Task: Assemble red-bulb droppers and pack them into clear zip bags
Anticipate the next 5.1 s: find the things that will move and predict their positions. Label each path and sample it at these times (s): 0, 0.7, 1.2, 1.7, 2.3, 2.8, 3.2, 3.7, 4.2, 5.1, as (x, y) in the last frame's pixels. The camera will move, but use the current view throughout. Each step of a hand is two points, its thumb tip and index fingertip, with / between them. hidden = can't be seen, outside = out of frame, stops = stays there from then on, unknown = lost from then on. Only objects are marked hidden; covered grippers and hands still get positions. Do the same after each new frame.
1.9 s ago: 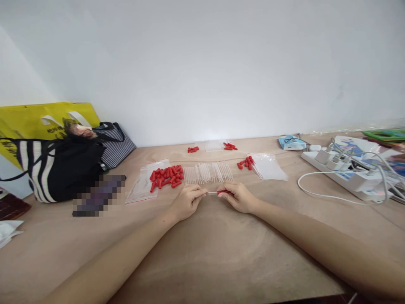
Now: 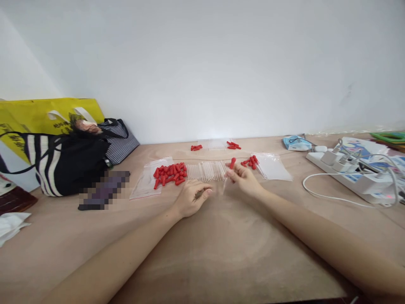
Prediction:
red-bulb glass dropper: (229, 171) (253, 163) hidden hidden hidden hidden hidden hidden hidden hidden
red rubber bulb: hidden hidden (245, 162) (222, 193) (225, 192) (225, 193) (225, 189) (225, 190) (225, 193) (224, 195)
clear glass dropper tube: hidden hidden hidden (201, 170) (206, 175) (212, 193) (213, 190) (213, 191) (214, 192) (213, 196)
left hand: (211, 192)/(214, 191) (212, 196)/(214, 196) (200, 181)/(198, 182) (202, 169)/(197, 171) (202, 176)/(202, 177) (207, 193)/(211, 194) (208, 191)/(207, 193) (209, 190)/(208, 194) (211, 192)/(212, 195) (212, 195)/(214, 198)
right hand: (228, 170)/(225, 169) (249, 163)/(253, 164) (243, 166)/(246, 168) (225, 198)/(225, 194) (223, 194)/(223, 193) (223, 195)/(218, 193) (226, 190)/(221, 191) (224, 193)/(222, 192) (223, 194)/(220, 195) (220, 198)/(217, 198)

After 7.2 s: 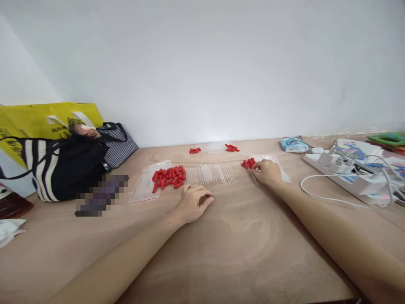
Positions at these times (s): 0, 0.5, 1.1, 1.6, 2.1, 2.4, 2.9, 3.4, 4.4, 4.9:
red rubber bulb: (271, 172) (293, 185) (293, 185) (293, 185) (272, 188) (252, 160) (253, 163) hidden hidden hidden
clear glass dropper tube: hidden hidden (283, 189) (283, 189) (265, 175) (258, 171) hidden hidden hidden hidden
left hand: (212, 199)/(213, 199) (212, 199)/(213, 199) (212, 198)/(213, 199) (211, 198)/(211, 200) (211, 198)/(211, 200) (211, 199)/(211, 200) (210, 199)/(211, 200) (200, 182)/(197, 184) (203, 170)/(200, 168) (205, 180)/(206, 182)
right hand: (254, 169)/(253, 170) (251, 170)/(251, 169) (248, 168)/(246, 168) (264, 191)/(263, 182) (262, 171)/(259, 171) (258, 165)/(251, 165) (258, 175)/(249, 174) (225, 184)/(236, 186) (228, 186)/(233, 191) (231, 187)/(233, 188)

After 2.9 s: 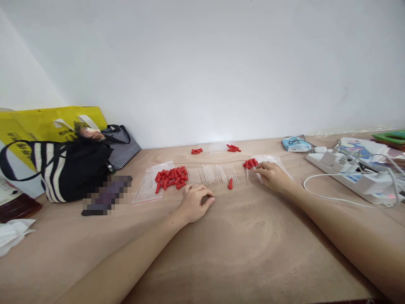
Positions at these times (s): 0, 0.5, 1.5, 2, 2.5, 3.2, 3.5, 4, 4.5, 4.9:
red rubber bulb: (230, 184) (230, 184) (231, 182) (233, 182) (227, 187) (225, 191) (225, 194) (225, 194) (224, 194) (224, 186)
clear glass dropper tube: hidden hidden (205, 173) (208, 180) (213, 190) (215, 192) (215, 195) (215, 195) (215, 195) (213, 190)
left hand: (212, 199)/(213, 200) (202, 182)/(199, 184) (205, 171)/(202, 168) (206, 180)/(207, 182) (209, 191)/(213, 193) (208, 194)/(217, 194) (209, 196)/(217, 197) (211, 196)/(219, 197) (211, 197)/(218, 198) (210, 193)/(214, 189)
right hand: (260, 175)/(251, 174) (227, 184)/(238, 186) (230, 186)/(235, 191) (233, 187)/(235, 189) (227, 191)/(223, 191) (222, 195)/(218, 197) (222, 198)/(219, 199) (220, 198)/(219, 199) (219, 199)/(216, 200) (218, 194)/(217, 188)

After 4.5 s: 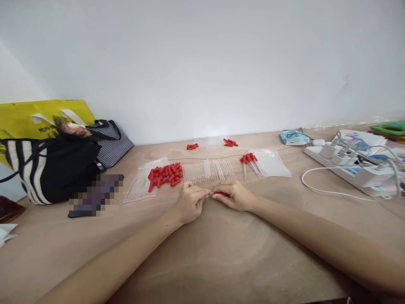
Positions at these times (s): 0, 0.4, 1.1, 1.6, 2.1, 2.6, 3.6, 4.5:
red rubber bulb: (220, 193) (219, 184) (240, 151) (239, 162) (237, 158) (234, 162) stops
clear glass dropper tube: (210, 194) (207, 189) (243, 166) (242, 172) (241, 172) stops
red rubber bulb: hidden hidden hidden hidden hidden (247, 157) (217, 188) (208, 195)
left hand: (207, 196)/(214, 197) (205, 191)/(210, 187) (207, 193)/(208, 189) (207, 194)/(209, 193) (208, 194)/(209, 195) (208, 195)/(209, 195) (209, 198)/(210, 189) (209, 196)/(213, 195)
right hand: (215, 198)/(212, 199) (213, 192)/(213, 186) (238, 159)/(244, 161) (240, 162)/(246, 162) (239, 161)/(243, 167) (247, 159)/(246, 158) (217, 191)/(215, 189) (232, 169)/(233, 170)

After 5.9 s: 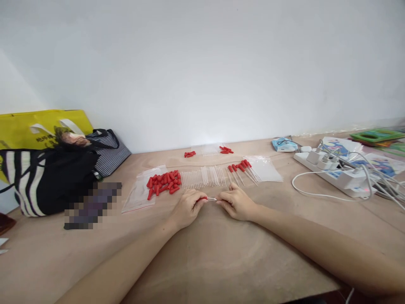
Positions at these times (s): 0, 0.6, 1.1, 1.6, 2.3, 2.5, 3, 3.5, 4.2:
red rubber bulb: (204, 198) (205, 203) (205, 201) (203, 199) (237, 167) (237, 167) hidden hidden hidden
clear glass dropper tube: (213, 199) (214, 202) (213, 201) (216, 198) (241, 177) (242, 177) hidden hidden hidden
red rubber bulb: hidden hidden hidden hidden hidden (242, 161) (236, 153) (213, 200) (203, 194)
left hand: (207, 199)/(208, 202) (210, 203)/(210, 207) (210, 202)/(211, 206) (205, 201)/(208, 197) (201, 199)/(203, 189) (201, 200)/(203, 190) (202, 200)/(204, 190) (208, 203)/(211, 199) (202, 196)/(208, 193)
right hand: (219, 203)/(218, 205) (218, 202)/(216, 205) (217, 202)/(215, 206) (224, 198)/(222, 199) (238, 172)/(239, 170) (242, 165)/(239, 164) (234, 158)/(230, 158) (228, 175)/(228, 178) (230, 171)/(232, 175)

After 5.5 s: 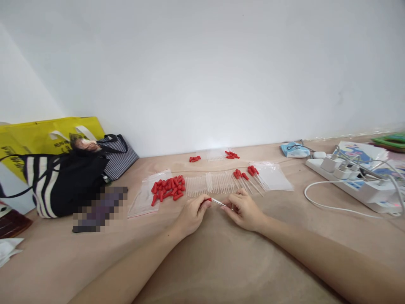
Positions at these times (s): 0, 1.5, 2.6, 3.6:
red rubber bulb: (208, 200) (208, 207) (255, 171) (252, 172)
clear glass dropper tube: (218, 203) (216, 207) (262, 178) (259, 182)
right hand: (225, 208)/(226, 209) (220, 210)/(218, 211) (258, 175)/(261, 175) (257, 182)/(257, 181)

